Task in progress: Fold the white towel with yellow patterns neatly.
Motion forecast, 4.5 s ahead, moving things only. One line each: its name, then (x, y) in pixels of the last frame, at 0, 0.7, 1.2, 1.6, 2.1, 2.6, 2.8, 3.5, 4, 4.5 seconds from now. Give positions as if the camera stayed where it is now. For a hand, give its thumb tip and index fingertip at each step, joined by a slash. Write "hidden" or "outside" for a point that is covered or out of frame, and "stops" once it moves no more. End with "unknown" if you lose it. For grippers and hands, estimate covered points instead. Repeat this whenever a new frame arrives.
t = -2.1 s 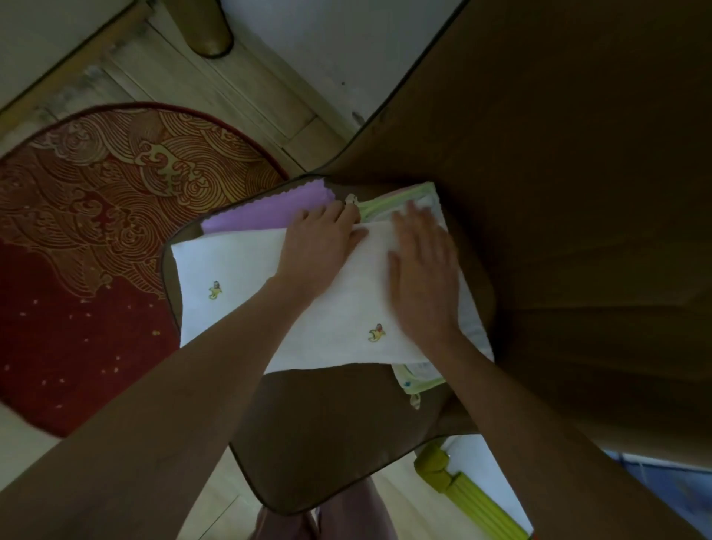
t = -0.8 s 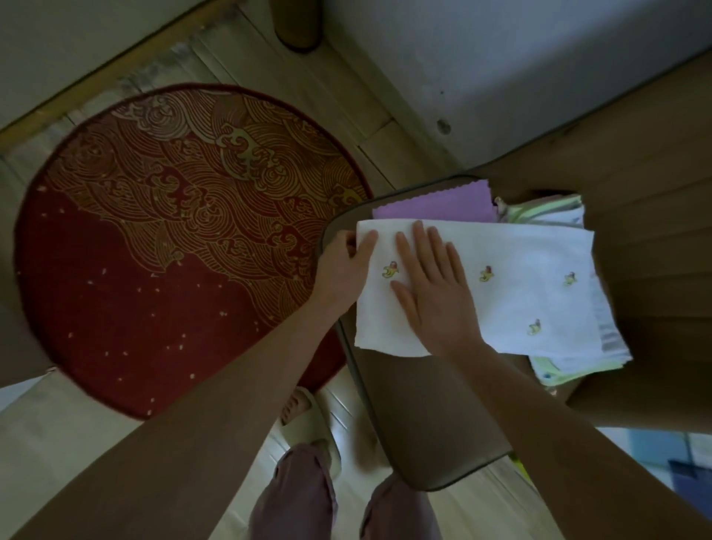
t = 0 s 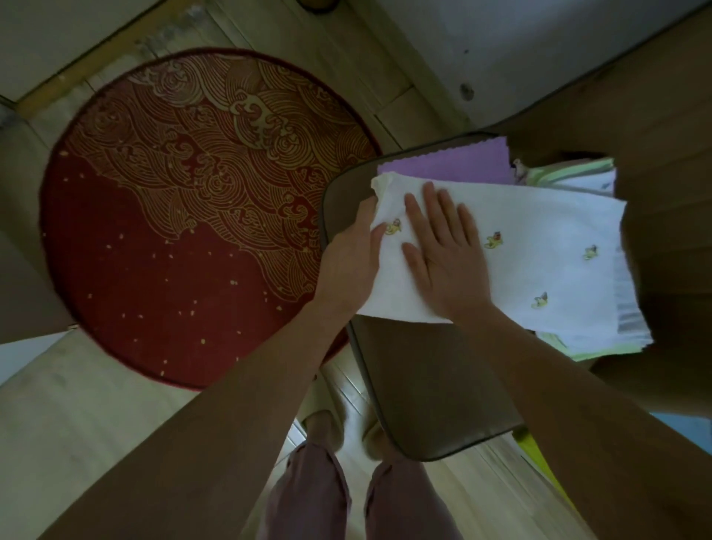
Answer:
white towel with yellow patterns: (495, 258) (539, 261) (521, 264) (559, 276) (544, 271) (554, 269) (552, 271) (592, 280) hidden hidden
left hand: (381, 220)/(375, 190) (527, 220)/(502, 172) (472, 217)/(455, 171) (611, 292)/(593, 216) (554, 210)/(529, 190) (567, 188)/(537, 189) (560, 193)/(539, 183) (574, 217)/(563, 206) unknown
right hand: (404, 240)/(412, 196) (551, 266)/(552, 229) (492, 235)/(496, 203) (644, 209)/(609, 215) (610, 222)/(611, 247) (638, 229)/(632, 225) (638, 231)/(645, 228) (630, 233)/(666, 188) unknown

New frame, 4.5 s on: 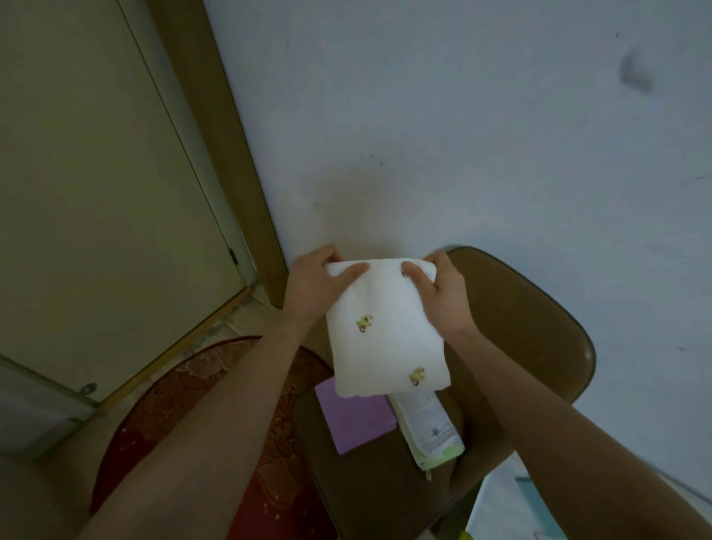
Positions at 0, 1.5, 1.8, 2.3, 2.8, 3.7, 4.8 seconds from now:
white towel with yellow patterns: (386, 327) (347, 322) (351, 333) (361, 349) (355, 431) (367, 403) (337, 409)
left hand: (365, 264)/(341, 274) (320, 311)/(328, 296) (315, 306)/(329, 294) (347, 333)/(335, 320) (341, 398)/(335, 400) (343, 380)/(352, 384) (319, 377)/(323, 383)
right hand: (406, 262)/(419, 271) (361, 339)/(362, 302) (381, 308)/(390, 310) (384, 339)/(387, 329) (374, 382)/(383, 382) (368, 398)/(371, 385) (349, 377)/(360, 378)

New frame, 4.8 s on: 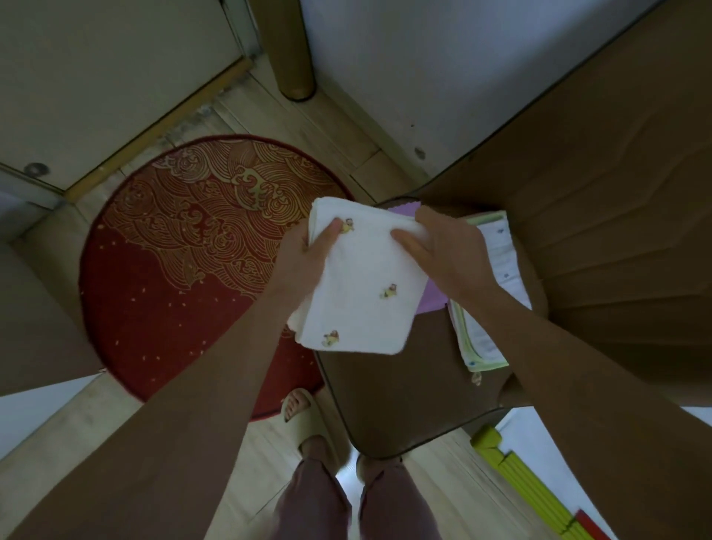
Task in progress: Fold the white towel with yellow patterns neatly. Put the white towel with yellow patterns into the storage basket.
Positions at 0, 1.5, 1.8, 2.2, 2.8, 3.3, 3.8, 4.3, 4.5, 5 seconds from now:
white towel with yellow patterns: (362, 278) (387, 268) (384, 267) (384, 267) (349, 292) (352, 304) (100, 517) hidden hidden hidden
left hand: (336, 220)/(341, 230) (341, 240)/(324, 229) (371, 246)/(356, 218) (377, 246)/(359, 216) (332, 259)/(309, 270) (326, 273)/(315, 279) outside/(10, 507) unknown
right hand: (394, 229)/(413, 234) (401, 244)/(401, 212) (389, 244)/(395, 212) (384, 247)/(392, 215) (356, 268)/(390, 248) (364, 271)/(363, 293) (29, 472)/(116, 434) unknown

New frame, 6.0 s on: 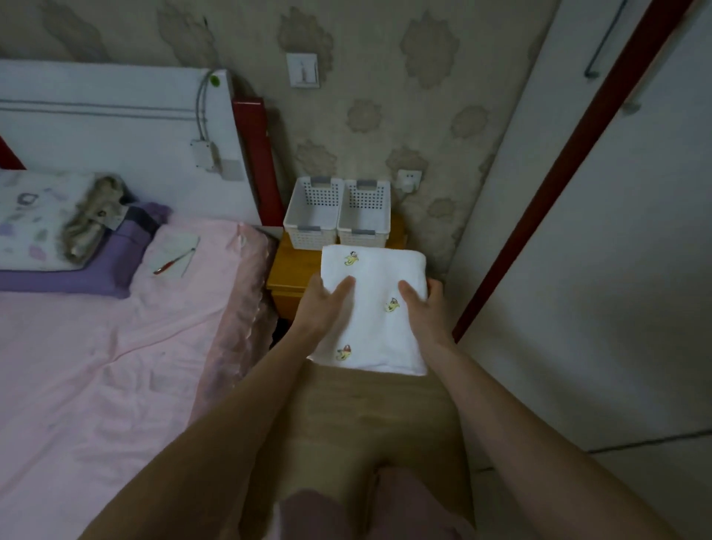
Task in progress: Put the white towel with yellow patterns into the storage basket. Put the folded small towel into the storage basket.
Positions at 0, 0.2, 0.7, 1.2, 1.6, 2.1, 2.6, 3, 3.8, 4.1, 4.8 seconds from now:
white towel with yellow patterns: (373, 308) (366, 249) (360, 189) (365, 201) (364, 201) (365, 212) (361, 202) stops
left hand: (350, 275)/(338, 270) (345, 225)/(336, 226) (344, 179)/(341, 182) (359, 196)/(349, 191) (355, 197)/(348, 187) (357, 214)/(353, 202) (348, 195)/(343, 181) (343, 190)/(342, 191) (343, 193)/(341, 193) (343, 198)/(338, 201) (258, 225)/(250, 230)
right hand: (404, 280)/(419, 276) (393, 226)/(404, 224) (374, 181)/(390, 174) (369, 203)/(374, 192) (369, 207)/(372, 199) (371, 218)/(373, 203) (364, 203)/(366, 197) (348, 212)/(354, 204) (347, 219)/(361, 212) (352, 220)/(360, 205) (283, 198)/(281, 201)

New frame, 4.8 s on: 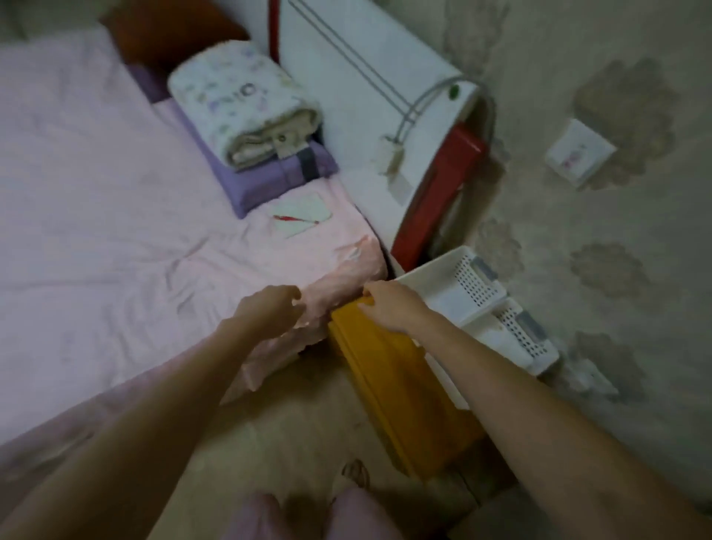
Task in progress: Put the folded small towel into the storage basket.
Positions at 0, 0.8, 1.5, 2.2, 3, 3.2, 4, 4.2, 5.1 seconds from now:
right hand: (359, 299)/(363, 293) outside unknown

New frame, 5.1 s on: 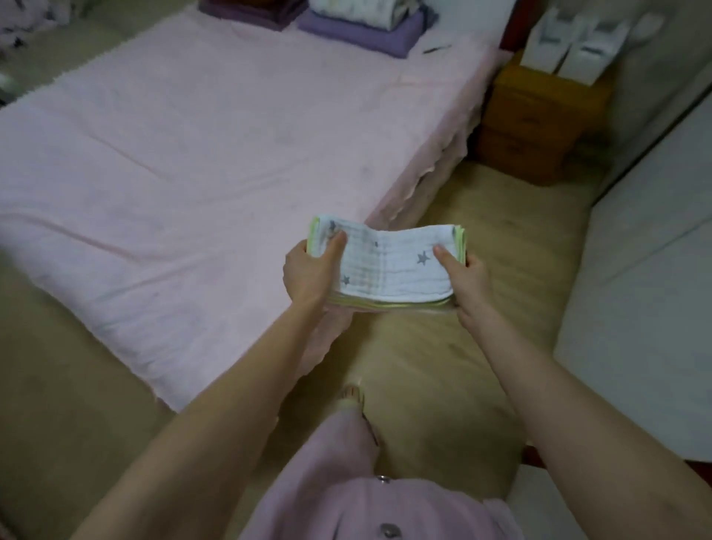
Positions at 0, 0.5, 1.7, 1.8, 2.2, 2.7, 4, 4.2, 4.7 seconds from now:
folded small towel with stars and green trim: (385, 265) (547, 164) (614, 0) outside (586, 1) (560, 34) (541, 60) stops
left hand: (341, 232)/(335, 247) (550, 102)/(527, 115) outside outside outside (554, 18)/(543, 26) (532, 36)/(517, 36) (527, 36)/(514, 36) (525, 38)/(513, 40)
right hand: (431, 251)/(435, 252) (597, 135)/(597, 166) outside outside outside (576, 9)/(575, 5) (545, 57)/(530, 54) (540, 70)/(521, 62) (533, 73)/(516, 67)

